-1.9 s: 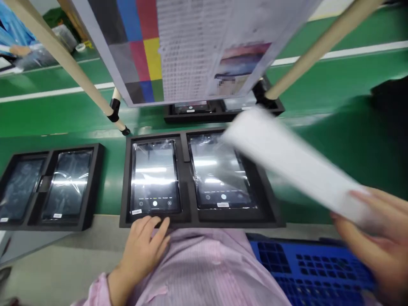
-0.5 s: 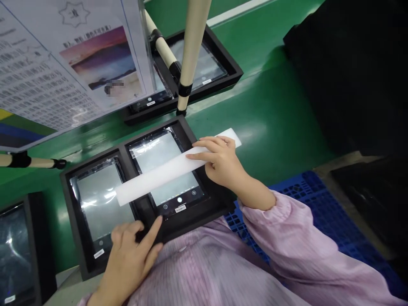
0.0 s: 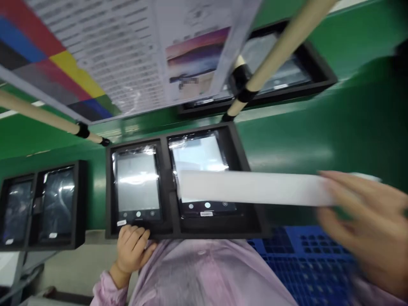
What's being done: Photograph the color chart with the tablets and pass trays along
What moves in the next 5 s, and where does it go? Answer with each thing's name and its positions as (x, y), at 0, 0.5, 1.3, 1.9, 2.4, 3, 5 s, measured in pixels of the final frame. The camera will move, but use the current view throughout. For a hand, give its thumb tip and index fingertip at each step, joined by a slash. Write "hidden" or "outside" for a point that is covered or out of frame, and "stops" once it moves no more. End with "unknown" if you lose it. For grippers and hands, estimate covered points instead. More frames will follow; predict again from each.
white foam strip: (277, 189) (343, 183) stops
black tablet: (136, 185) (136, 185) (136, 185) (140, 198) (128, 157) (133, 162) (145, 191)
black tablet: (201, 173) (201, 173) (201, 173) (201, 173) (201, 173) (201, 173) (210, 180)
left hand: (151, 237)/(152, 231) (141, 231)/(139, 213) (119, 212)/(109, 201) (101, 238)/(109, 206) (106, 247)/(68, 208) (143, 220)/(57, 226) unknown

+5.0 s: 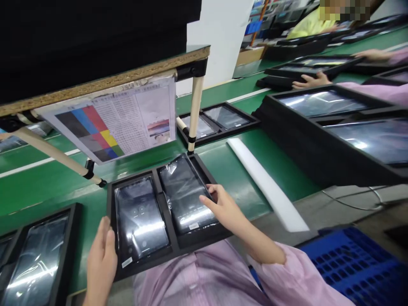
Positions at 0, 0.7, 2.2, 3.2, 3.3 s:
black tablet: (188, 194) (137, 186) (146, 215) (186, 199) (186, 199)
right hand: (199, 193)/(204, 189) (174, 197)/(156, 182) (188, 210)/(170, 162) (191, 201)/(184, 194) (194, 198)/(186, 189)

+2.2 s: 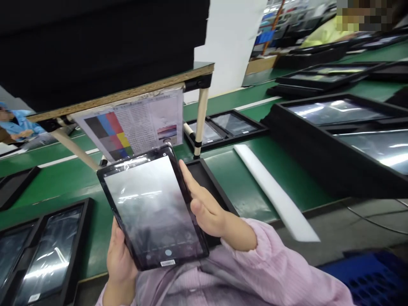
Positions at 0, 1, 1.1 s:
black tablet: (155, 208) (191, 201) (191, 201)
left hand: (117, 224)/(116, 205) (145, 221)/(147, 211) (139, 222)/(142, 212)
right hand: (192, 201)/(178, 162) (196, 204)/(189, 197) (199, 200)/(192, 192)

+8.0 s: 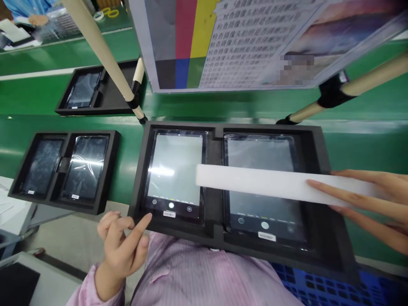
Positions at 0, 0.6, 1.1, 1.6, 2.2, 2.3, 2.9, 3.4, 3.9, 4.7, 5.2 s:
white foam strip: (293, 186) outside hidden hidden outside stops
black tablet: (177, 175) (177, 175) (177, 175) (177, 175) (177, 175) (177, 175) (183, 173) (208, 151) (208, 154) (205, 195) (171, 181)
left hand: (142, 230)/(153, 212) (278, 249)/(283, 231) (179, 231)/(191, 217) (175, 228)/(177, 207) (162, 213)/(142, 188) (156, 211)/(140, 189) (139, 228)/(137, 187) (200, 222)/(137, 178) (204, 219)/(131, 183) (150, 206)/(148, 176) (135, 187)/(137, 168)
right hand: (334, 200)/(309, 186) outside unknown

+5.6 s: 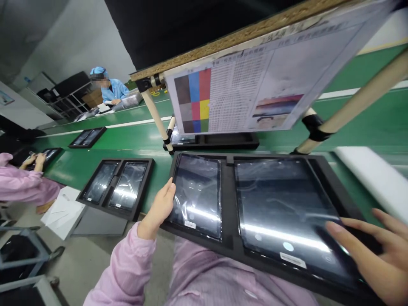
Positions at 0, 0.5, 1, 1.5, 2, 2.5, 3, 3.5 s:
black tablet: (196, 196) (209, 192) stops
black tablet: (298, 207) (307, 200) (219, 159) (221, 161) (224, 189) (272, 208) (289, 215) (289, 215)
left hand: (177, 183)/(176, 177) (214, 226)/(203, 190) (218, 213)/(173, 180) (223, 214)/(173, 181) (179, 197)/(177, 181) (221, 199)/(209, 185) (232, 209)/(230, 192) (189, 198)/(192, 189)

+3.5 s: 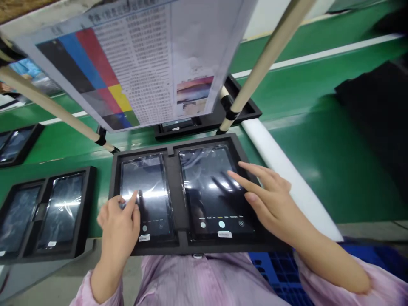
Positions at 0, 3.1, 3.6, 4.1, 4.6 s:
white foam strip: (288, 174) (288, 174) (261, 175) (237, 176) (243, 177)
black foam tray: (209, 117) (200, 200) (184, 200) (182, 196) (182, 196)
black tablet: (177, 125) (145, 197) (142, 199) (139, 197) (139, 197)
left hand: (132, 207)/(135, 194) (108, 217)/(107, 199) (102, 220)/(99, 209) (107, 237)/(113, 222) (122, 245)/(130, 227)

